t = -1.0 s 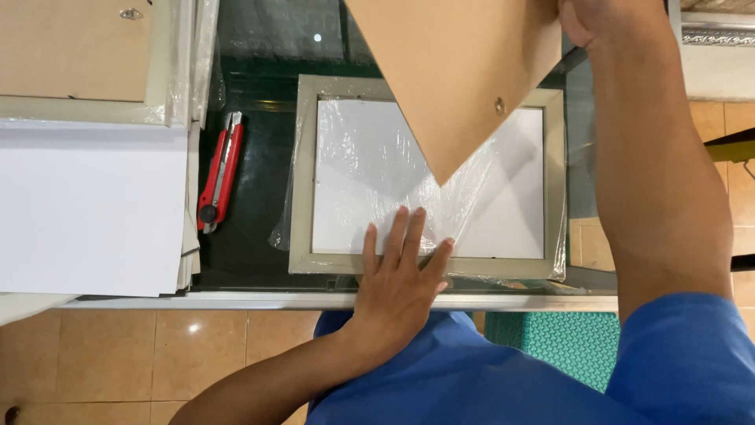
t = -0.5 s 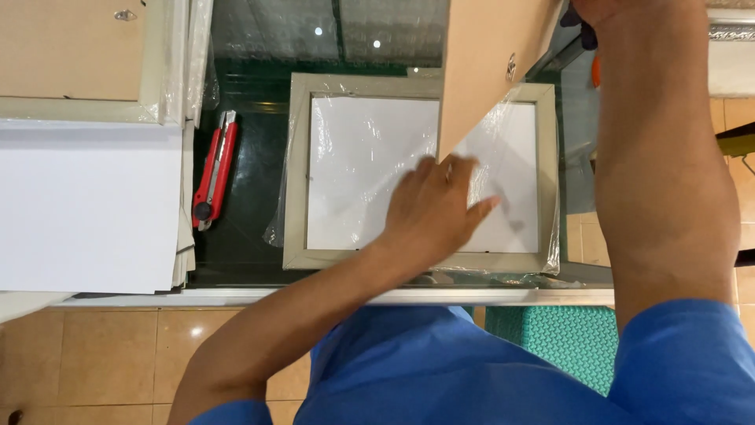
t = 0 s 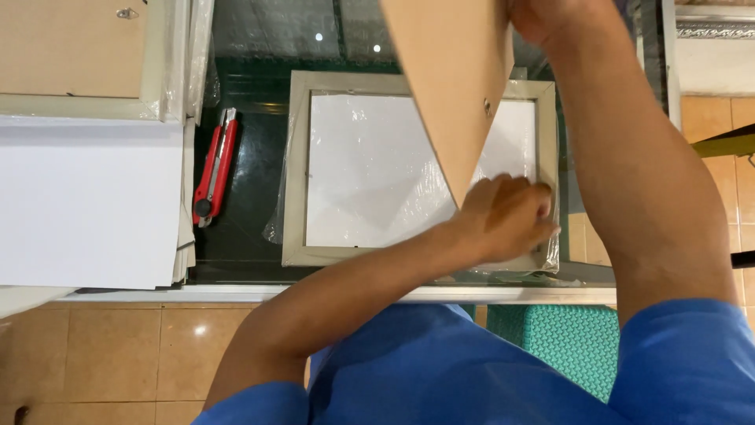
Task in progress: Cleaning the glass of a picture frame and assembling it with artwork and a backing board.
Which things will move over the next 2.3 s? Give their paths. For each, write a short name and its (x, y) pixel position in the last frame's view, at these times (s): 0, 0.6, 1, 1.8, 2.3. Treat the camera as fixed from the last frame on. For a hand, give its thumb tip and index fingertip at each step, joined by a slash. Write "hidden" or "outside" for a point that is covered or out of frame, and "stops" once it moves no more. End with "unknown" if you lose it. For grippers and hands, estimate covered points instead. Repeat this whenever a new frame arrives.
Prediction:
brown backing board with metal hangers: (454, 77) (411, 189) (405, 181) (392, 170) (416, 180)
left hand: (542, 224)/(533, 213) (448, 275)/(440, 269) (453, 278)/(440, 266) (446, 279)/(439, 262) (443, 281)/(444, 251)
right hand: outside/(454, 0) (422, 157)/(427, 120) (492, 270)/(445, 230) (461, 256)/(428, 222) (487, 262)/(449, 230)

